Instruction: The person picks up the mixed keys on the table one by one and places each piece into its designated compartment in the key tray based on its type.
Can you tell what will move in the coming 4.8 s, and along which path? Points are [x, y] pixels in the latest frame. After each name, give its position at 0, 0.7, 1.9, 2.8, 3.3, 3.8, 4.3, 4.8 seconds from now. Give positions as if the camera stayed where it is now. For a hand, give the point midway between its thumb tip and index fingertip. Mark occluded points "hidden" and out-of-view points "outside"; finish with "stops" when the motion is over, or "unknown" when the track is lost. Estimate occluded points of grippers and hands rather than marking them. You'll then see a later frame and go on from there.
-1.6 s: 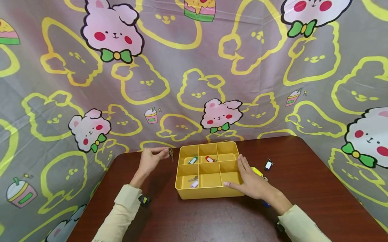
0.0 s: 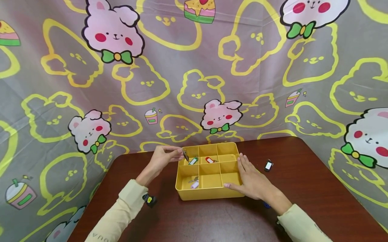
keys with black tag: [186, 156] [194, 156] [205, 159] [210, 164] [212, 168] [207, 181] stops
left hand: [182, 150] [190, 150] [202, 152] [208, 159] [210, 163] [208, 164] [204, 164] [201, 162]

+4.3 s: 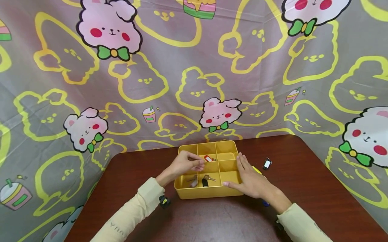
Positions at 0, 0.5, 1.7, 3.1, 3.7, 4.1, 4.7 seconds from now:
left hand: [203, 162] [200, 161] [191, 163] [184, 173] stops
right hand: [231, 169] [231, 169] [232, 170] [243, 171] [250, 173] [258, 179] [265, 186]

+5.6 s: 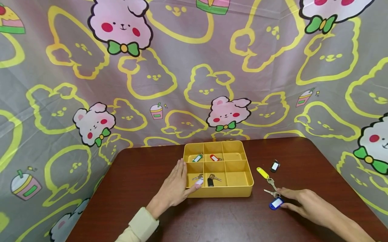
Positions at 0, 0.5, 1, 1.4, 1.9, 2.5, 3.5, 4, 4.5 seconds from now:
keys with blue tag: [275, 200] [275, 200] [275, 200] [275, 200] [278, 200] [279, 192] [267, 170] [263, 164] [260, 158]
right hand: [278, 199] [278, 200] [279, 201] [280, 201] [280, 198] [280, 188] [271, 165] [267, 160] [263, 153]

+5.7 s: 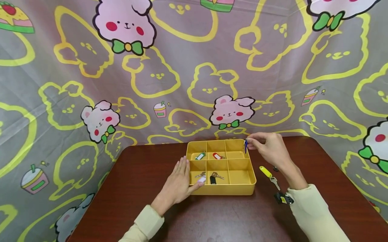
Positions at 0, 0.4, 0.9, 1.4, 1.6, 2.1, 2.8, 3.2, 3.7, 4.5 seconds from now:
keys with blue tag: [246, 145] [241, 144] [238, 141] [236, 139] [235, 139] [234, 140] [234, 146] [231, 156] stops
right hand: [248, 140] [242, 138] [240, 135] [238, 132] [236, 132] [234, 134] [234, 139] [236, 139] [237, 138] [246, 139]

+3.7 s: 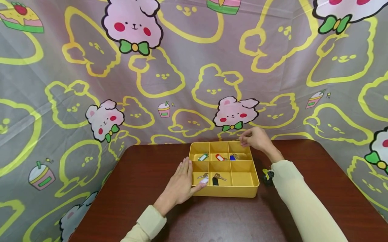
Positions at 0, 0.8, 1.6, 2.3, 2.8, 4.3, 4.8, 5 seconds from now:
key with yellow tag: [265, 171] [265, 171] [265, 171] [265, 171] [265, 171] [265, 171] [265, 171] [268, 180]
right hand: [240, 139] [249, 141] [259, 149] [261, 156] [263, 162] [272, 173] [270, 176] [270, 178]

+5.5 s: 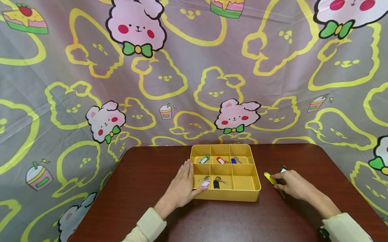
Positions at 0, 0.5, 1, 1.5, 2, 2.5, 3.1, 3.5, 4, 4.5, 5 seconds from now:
key with yellow tag: [273, 182] [274, 181] [275, 182] [275, 182] [275, 182] [274, 182] [274, 182] [274, 182] [274, 180] [273, 177] [273, 173]
right hand: [273, 184] [273, 184] [274, 185] [277, 186] [276, 187] [278, 189] [277, 186] [276, 184] [276, 180] [275, 175] [275, 168]

